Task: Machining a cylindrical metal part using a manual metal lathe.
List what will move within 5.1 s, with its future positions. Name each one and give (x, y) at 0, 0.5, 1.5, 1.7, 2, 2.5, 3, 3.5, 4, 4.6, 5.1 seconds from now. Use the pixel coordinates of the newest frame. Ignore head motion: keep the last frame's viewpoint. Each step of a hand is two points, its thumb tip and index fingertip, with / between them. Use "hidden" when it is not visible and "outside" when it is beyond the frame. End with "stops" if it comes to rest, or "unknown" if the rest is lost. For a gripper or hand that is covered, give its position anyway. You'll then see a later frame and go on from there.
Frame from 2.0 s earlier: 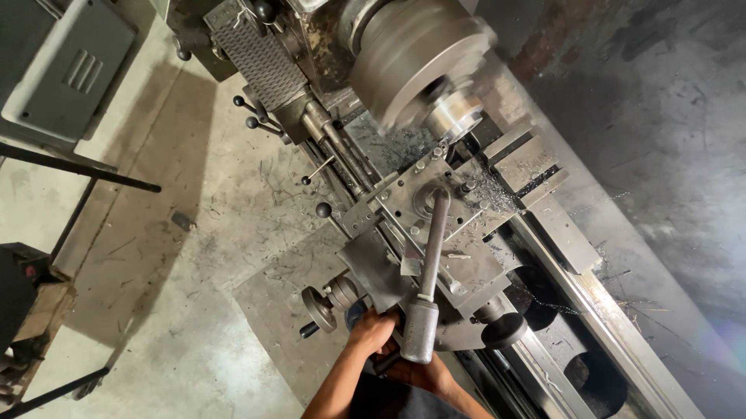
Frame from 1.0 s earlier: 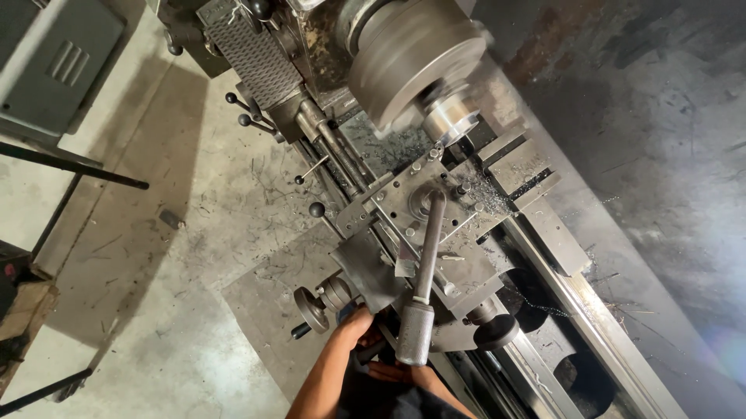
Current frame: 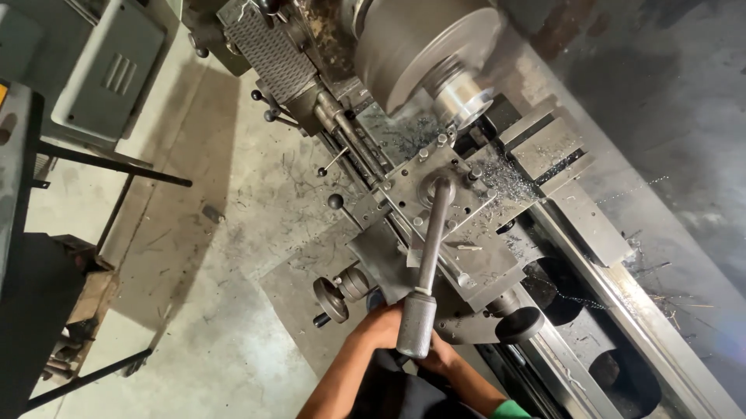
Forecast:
large dark carriage handwheel: (403, 347) (412, 348) (418, 340) (425, 341) (411, 345) (418, 345) (414, 346) (409, 346) (416, 341) (416, 337) (411, 340)
left hand: (422, 338)/(421, 316) (422, 350)/(414, 313) (347, 326)/(329, 265) (359, 326)/(338, 269) (406, 346)/(385, 307) (427, 339)/(400, 313) (419, 324)/(420, 315) (417, 315)/(405, 329) (428, 330)/(391, 304) (423, 327)/(389, 305) (417, 311)/(414, 317)
right hand: (423, 323)/(409, 329) (432, 330)/(412, 333) (423, 334)/(407, 334) (421, 335)/(406, 336) (424, 329)/(409, 329) (430, 330)/(414, 333) (414, 326)/(394, 335) (416, 323)/(395, 334) (423, 332)/(410, 335) stops

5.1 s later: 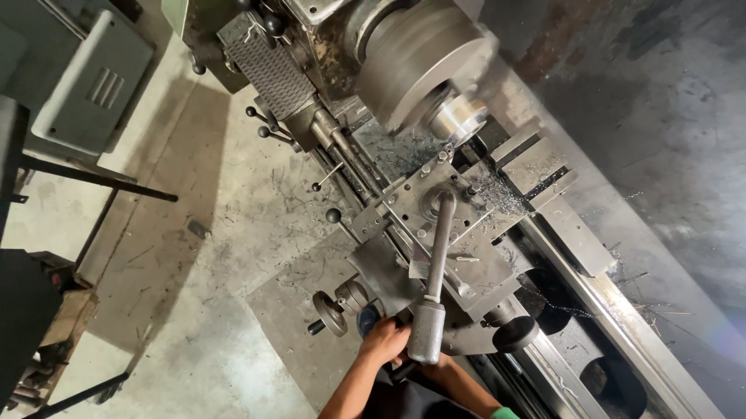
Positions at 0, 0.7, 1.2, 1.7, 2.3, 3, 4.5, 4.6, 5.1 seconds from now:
left hand: (412, 323)/(408, 329) (403, 308)/(406, 329) (399, 307)/(405, 322) (396, 300)/(404, 318) (406, 331)/(395, 323) (421, 363)/(402, 323) (402, 364)/(376, 318) (420, 356)/(391, 321) (424, 344)/(403, 327)

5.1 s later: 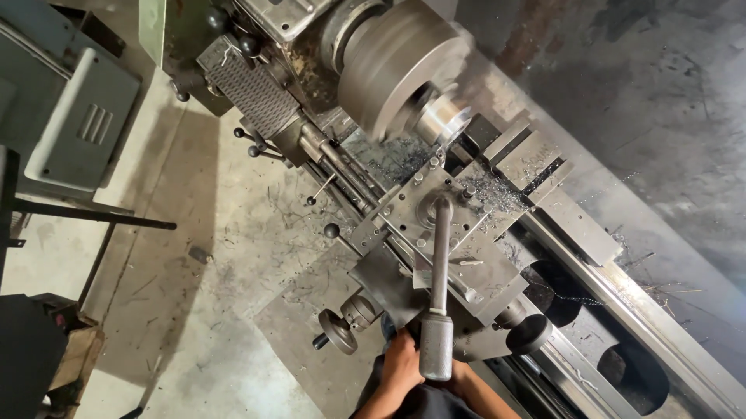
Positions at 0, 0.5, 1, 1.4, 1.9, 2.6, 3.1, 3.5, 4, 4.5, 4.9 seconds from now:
left hand: (435, 348)/(413, 334) (423, 326)/(422, 345) (442, 349)/(398, 320) (439, 353)/(401, 323) (425, 330)/(419, 338) (428, 339)/(395, 321) (417, 338)/(415, 339) (411, 321)/(409, 325) (419, 329)/(409, 327) (427, 355)/(423, 343) (441, 369)/(416, 322)
right hand: (432, 350)/(420, 356) (414, 356)/(409, 361) (431, 336)/(416, 336) (433, 340)/(417, 339) (438, 348)/(420, 355) (439, 339)/(423, 344) (448, 344)/(430, 355) (442, 351)/(427, 357) (440, 346)/(427, 351) (424, 350)/(411, 340) (450, 353)/(436, 357)

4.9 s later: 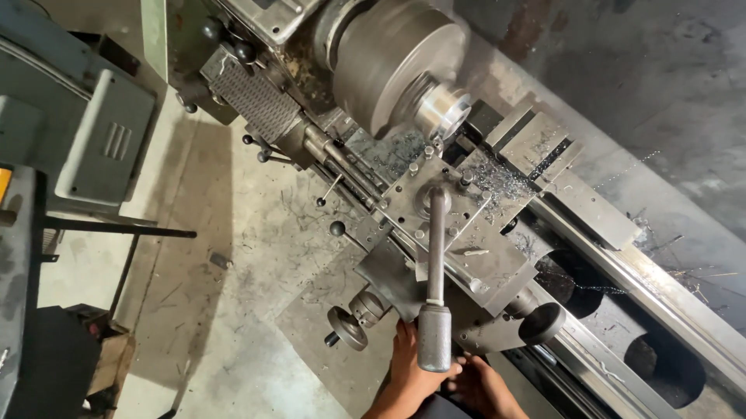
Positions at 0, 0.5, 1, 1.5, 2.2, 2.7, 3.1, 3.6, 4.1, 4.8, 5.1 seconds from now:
large dark carriage handwheel: (441, 360) (445, 359) (441, 359) (448, 356) (441, 353) (436, 359) (431, 360) (429, 358) (442, 358) (398, 285) (431, 347)
left hand: (456, 368)/(429, 321) (428, 370)/(425, 337) (359, 354)/(353, 307) (379, 345)/(346, 296) (449, 351)/(427, 325) (441, 332)/(439, 340) (439, 330)/(440, 346) (426, 325)/(426, 331) (447, 354)/(418, 333) (392, 275)/(395, 276) (422, 318)/(427, 324)
right hand: (469, 352)/(455, 357) (458, 337)/(446, 343) (443, 337)/(429, 342) (446, 340)/(429, 343) (454, 338)/(437, 345) (440, 362)/(436, 370) (435, 354)/(430, 360) (432, 349)/(425, 352) (454, 360)/(439, 358) (539, 387)/(531, 365) (460, 347)/(447, 345)

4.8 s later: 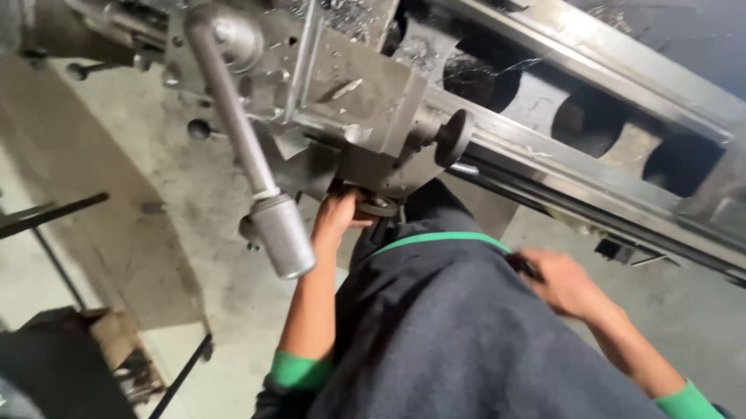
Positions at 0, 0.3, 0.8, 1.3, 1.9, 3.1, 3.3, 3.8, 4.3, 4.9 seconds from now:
small cross-slide handwheel with black handle: (252, 230) (252, 230) (252, 230) (252, 230) (252, 230) (252, 230) (252, 230) (252, 230) (310, 249) (328, 248)
large dark carriage handwheel: (369, 203) (417, 253) (426, 261) (426, 262) (422, 268) (412, 257) (403, 255) (402, 249) (407, 250) (423, 255)
left hand: (360, 194)/(366, 194) (402, 229)/(410, 233) (416, 231)/(394, 226) (412, 243)/(407, 244) (414, 247)/(411, 242) (411, 263)/(393, 258) (411, 266)/(387, 250) (414, 268)/(381, 226) (320, 247)/(285, 216) (350, 269)/(312, 220)
right hand: (519, 268)/(510, 250) (445, 247)/(433, 248) (437, 236)/(417, 243) (440, 243)/(423, 251) (438, 251)/(421, 260) (429, 260)/(418, 267) (431, 249)/(419, 253) (416, 242)/(398, 251) (416, 237)/(411, 245) (422, 239)/(408, 245)

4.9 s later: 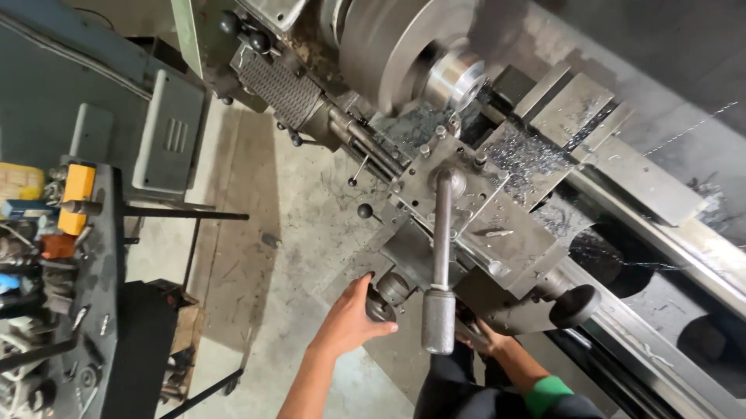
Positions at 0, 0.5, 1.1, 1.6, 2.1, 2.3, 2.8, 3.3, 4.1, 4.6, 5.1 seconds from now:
small cross-slide handwheel with black handle: (378, 305) (368, 290) stops
large dark carriage handwheel: (469, 329) (460, 320) (464, 340) (456, 334) (453, 327) (461, 321) (469, 315) (465, 319) (455, 320) (453, 318) (448, 319)
left hand: (397, 333)/(370, 276) (463, 304)/(436, 282) (450, 315)/(450, 314) (439, 289)/(445, 293) (439, 284)/(445, 295) (444, 290)/(428, 283) (474, 310)/(431, 284) (467, 299)/(438, 288) (456, 296)/(452, 285) (453, 275)/(451, 295) (447, 273)/(453, 289)
right hand: (469, 312)/(454, 315) (462, 296)/(444, 289) (493, 336)/(483, 330) (469, 322)/(464, 313) (464, 318)/(456, 307) (472, 304)/(455, 307) (476, 296)/(450, 299) (479, 296)/(459, 303) (471, 303)/(454, 315) (480, 310)/(459, 317) (472, 307)/(450, 313)

